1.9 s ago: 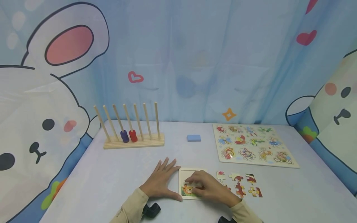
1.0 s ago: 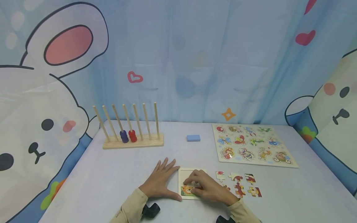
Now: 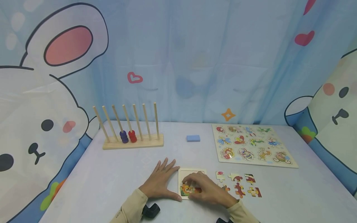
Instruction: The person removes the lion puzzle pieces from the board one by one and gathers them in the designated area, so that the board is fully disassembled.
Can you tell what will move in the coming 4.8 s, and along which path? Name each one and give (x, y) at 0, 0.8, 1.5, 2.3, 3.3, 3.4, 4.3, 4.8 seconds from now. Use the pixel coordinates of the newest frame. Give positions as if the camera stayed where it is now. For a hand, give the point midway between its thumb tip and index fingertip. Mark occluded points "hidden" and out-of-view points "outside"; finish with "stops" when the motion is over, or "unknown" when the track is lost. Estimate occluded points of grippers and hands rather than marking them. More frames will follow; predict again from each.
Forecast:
orange and green corner puzzle piece: (186, 190) (185, 189) (186, 188) (193, 186) (215, 189) (218, 190) (228, 201) (227, 203)
right hand: (195, 187) (194, 186) (195, 185) (203, 182) (223, 186) (225, 187) (236, 196) (236, 199)

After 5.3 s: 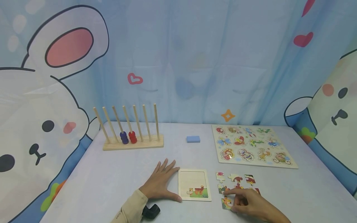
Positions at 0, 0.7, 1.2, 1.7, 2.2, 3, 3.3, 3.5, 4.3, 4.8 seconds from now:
right hand: (235, 199) (235, 198) (227, 185) (210, 184) (206, 190) stops

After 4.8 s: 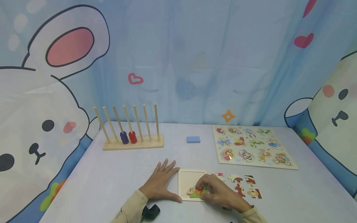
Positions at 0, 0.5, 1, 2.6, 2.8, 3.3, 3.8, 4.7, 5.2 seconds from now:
green and orange edge puzzle piece: (195, 193) (194, 193) (194, 192) (201, 187) (204, 187) (214, 189) (226, 193) (241, 203) (244, 207)
right hand: (208, 191) (206, 192) (206, 192) (213, 182) (215, 181) (225, 183) (236, 186) (251, 196) (254, 200)

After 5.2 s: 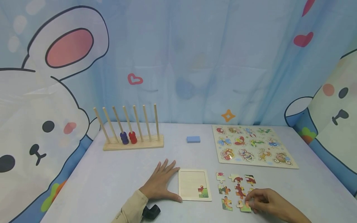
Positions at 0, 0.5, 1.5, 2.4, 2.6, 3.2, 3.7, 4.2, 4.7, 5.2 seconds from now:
right hand: (254, 199) (254, 199) (240, 177) (211, 189) (210, 190) (211, 190) (215, 185) stops

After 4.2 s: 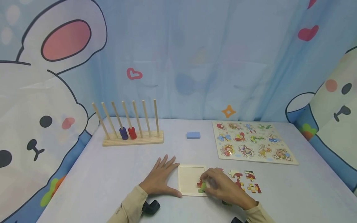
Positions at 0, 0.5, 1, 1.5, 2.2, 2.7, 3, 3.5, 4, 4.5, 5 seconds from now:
green and red corner puzzle piece: (202, 186) (202, 186) (203, 186) (206, 186) (212, 184) (223, 184) (229, 185) (240, 187) (252, 193) (259, 199) (262, 202)
right hand: (211, 182) (211, 182) (212, 181) (214, 179) (221, 177) (232, 177) (236, 178) (247, 180) (258, 186) (266, 192) (267, 195)

